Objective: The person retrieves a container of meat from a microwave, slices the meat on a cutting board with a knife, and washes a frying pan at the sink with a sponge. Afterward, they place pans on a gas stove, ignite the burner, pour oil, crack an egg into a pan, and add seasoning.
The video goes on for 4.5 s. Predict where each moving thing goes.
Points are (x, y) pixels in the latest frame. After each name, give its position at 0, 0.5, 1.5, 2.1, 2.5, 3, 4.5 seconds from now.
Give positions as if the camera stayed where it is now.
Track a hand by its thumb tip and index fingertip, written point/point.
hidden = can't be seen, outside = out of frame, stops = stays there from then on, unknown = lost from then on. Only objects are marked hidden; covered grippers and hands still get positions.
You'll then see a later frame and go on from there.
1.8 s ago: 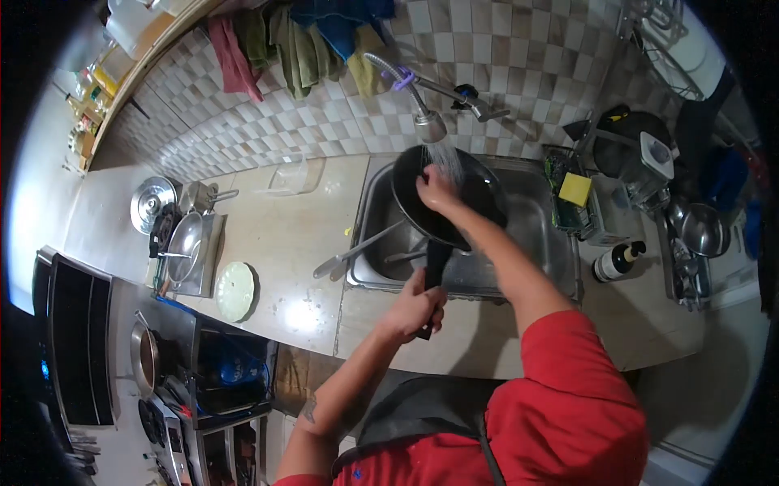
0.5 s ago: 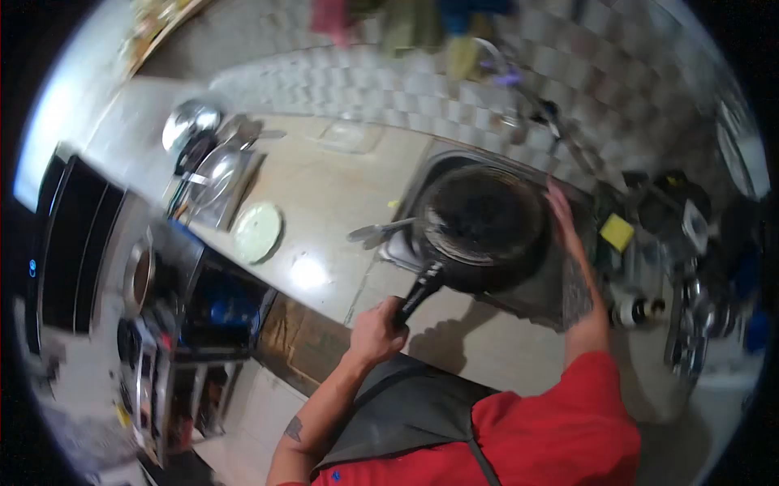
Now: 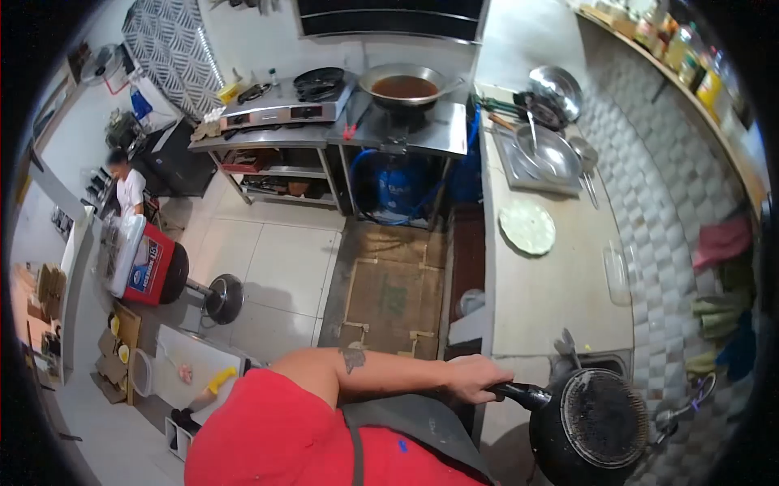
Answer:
black frying pan: (590, 425) (397, 219) (222, 190) (211, 177) (195, 176) (195, 167) (319, 74)
black four-cup egg pan: (319, 81) (319, 81) (312, 76) (241, 91) (246, 88) stops
left hand: (499, 399)/(502, 387) (318, 279)/(319, 271) (240, 207)/(240, 208) (224, 187)/(224, 188) (207, 189)/(208, 190) (205, 186)/(205, 188) (311, 89)/(309, 93)
right hand: (600, 453)/(610, 451) (523, 291)/(535, 275) (303, 88)/(304, 92) (248, 101)/(252, 102) (238, 104)/(241, 104) (245, 96)/(244, 104) (389, 266)/(390, 267)

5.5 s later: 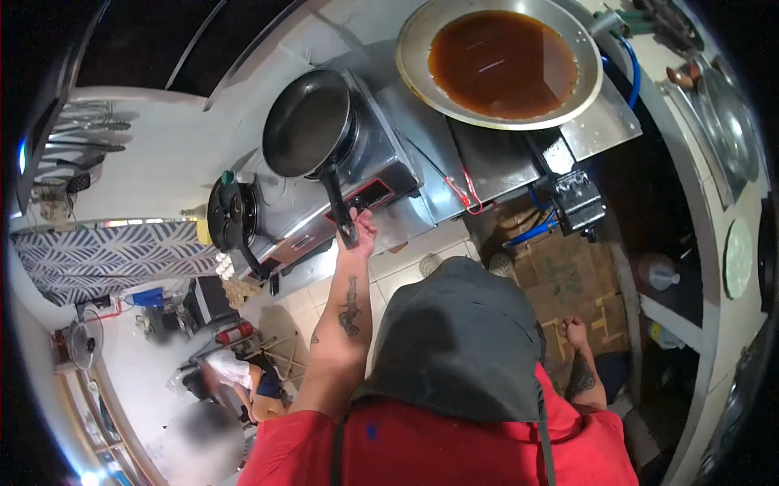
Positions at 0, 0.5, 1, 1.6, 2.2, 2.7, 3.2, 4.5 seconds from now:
black frying pan: (309, 124) (309, 124) (309, 124) (304, 121) (290, 144) stops
black and green stove lighter: (275, 283) (275, 283) (275, 283) (275, 283) (275, 283) (277, 277) (285, 281) (296, 197)
left hand: (350, 206)/(358, 210) (351, 206)/(360, 210) (364, 216)/(368, 224) (310, 190)/(327, 194) (345, 244)/(369, 249) (278, 291)/(270, 286) (291, 298)/(279, 289) (291, 217)/(294, 211)
right hand: (565, 317)/(562, 322) (569, 301)/(567, 306) (572, 324)/(572, 327) (549, 311)/(548, 310) (557, 331)/(558, 328) (559, 295)/(558, 290) (518, 343)/(520, 335) (459, 266)/(463, 263)

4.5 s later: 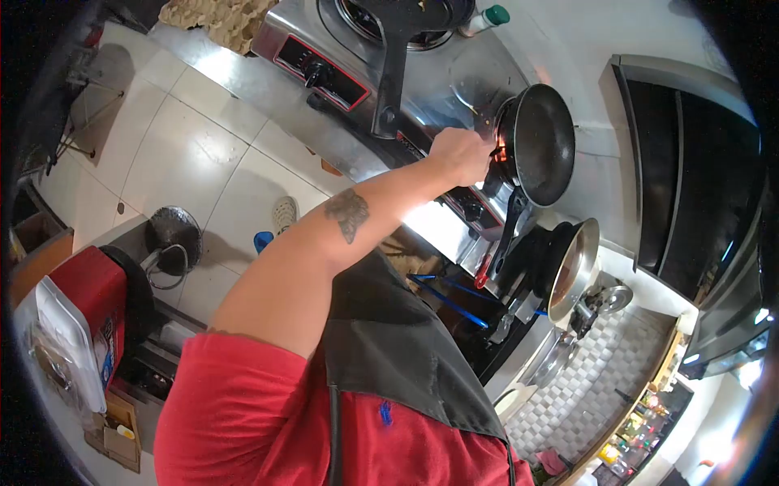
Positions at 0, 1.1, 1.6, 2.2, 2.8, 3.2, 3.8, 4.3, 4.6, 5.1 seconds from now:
black four-cup egg pan: (414, 12) (414, 12) (414, 12) outside (193, 258) (262, 408) outside outside (450, 485) outside
black and green stove lighter: (492, 151) (447, 84) stops
left hand: (483, 162)/(480, 153) (314, 258)/(348, 217) (382, 56)/(376, 57) (296, 226)/(282, 225) (340, 422)/(328, 399) (379, 455)/(373, 444) outside outside (436, 483)/(437, 483) (412, 477)/(415, 476)
right hand: (456, 309)/(453, 305) (405, 258)/(400, 254) (402, 273)/(400, 264) (371, 65)/(394, 20) (242, 363)/(206, 371) (299, 449)/(296, 449) (296, 473)/(287, 476) (299, 377)/(290, 375) (302, 407)/(289, 405) (314, 364)/(304, 366)

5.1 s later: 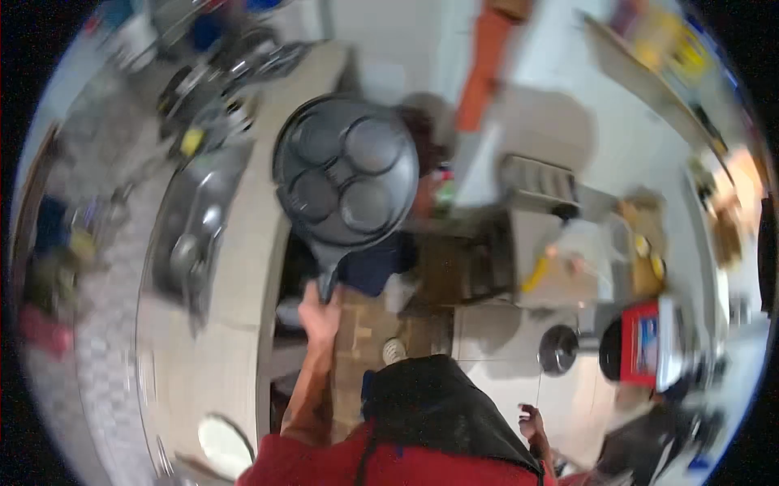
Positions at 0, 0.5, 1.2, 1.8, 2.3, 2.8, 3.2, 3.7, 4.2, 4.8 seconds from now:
black four-cup egg pan: (346, 173) (585, 357) outside outside stops
left hand: (335, 286)/(324, 286) (501, 377)/(503, 365) outside outside outside outside outside outside outside outside
right hand: (517, 415)/(521, 406) (505, 464)/(515, 452) outside outside outside outside outside outside outside outside

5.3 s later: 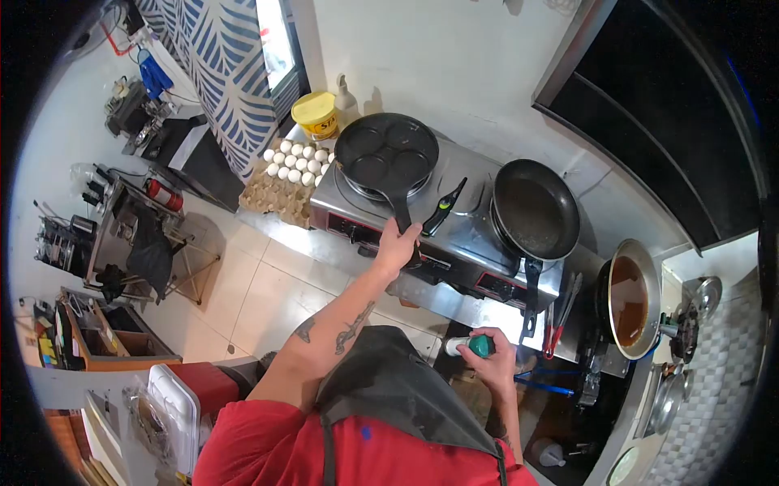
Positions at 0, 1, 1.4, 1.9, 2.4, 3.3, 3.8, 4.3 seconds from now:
green-capped salt shaker: (470, 346) (485, 208) (461, 158) stops
cooking oil bottle: (346, 103) (346, 103) (346, 103) (343, 102) (312, 56) (411, 144) (400, 145) (322, 54)
left hand: (419, 224)/(412, 229) (333, 252)/(345, 255) (288, 180)/(291, 186) (356, 111)/(335, 99) (328, 75)/(311, 62) (382, 154)/(388, 135) (370, 157)/(374, 136) (329, 75)/(321, 56)
right hand: (461, 347)/(476, 334) (478, 210)/(490, 192) (454, 155)/(467, 145) (447, 141)/(473, 118) (462, 234)/(478, 222) (480, 286)/(484, 286) (463, 308)/(465, 304) (453, 364)/(455, 364)

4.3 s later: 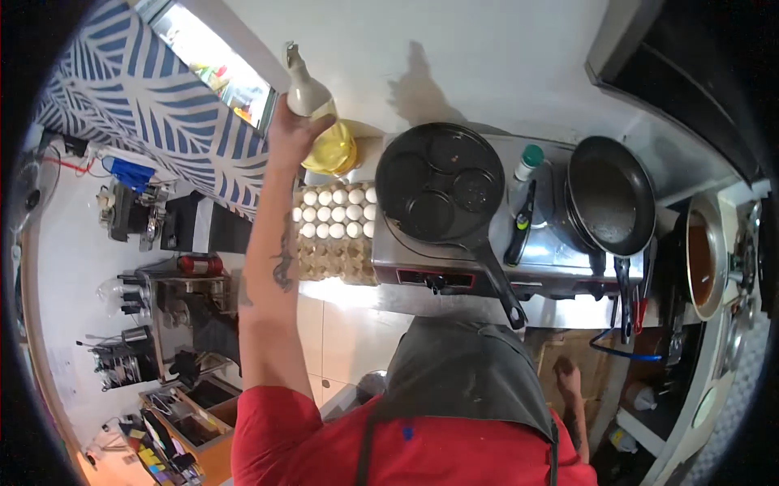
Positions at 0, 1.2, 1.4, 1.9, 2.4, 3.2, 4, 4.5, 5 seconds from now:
cooking oil bottle: (309, 95) (354, 131) stops
white egg: (354, 230) (354, 230) (354, 230) (354, 230) hidden hidden hidden hidden (336, 236)
black stove knob: (436, 284) (436, 284) (433, 283) (424, 276) (428, 278) (424, 282) (423, 288) stops
left hand: (332, 117)/(309, 95) (409, 278)/(405, 283) (435, 297)/(427, 303) (422, 280)/(435, 290) (439, 287)/(427, 291) (430, 291)/(431, 299) (399, 323)/(397, 329) (346, 244)/(341, 228) (340, 235)/(329, 222)
right hand: (556, 364)/(557, 362) (536, 368)/(537, 365) (547, 377)/(547, 375) (576, 401)/(573, 401) (557, 405)/(554, 407) (538, 411)/(534, 412) (526, 420)/(524, 415) (523, 418)/(520, 405) (536, 327)/(538, 317)

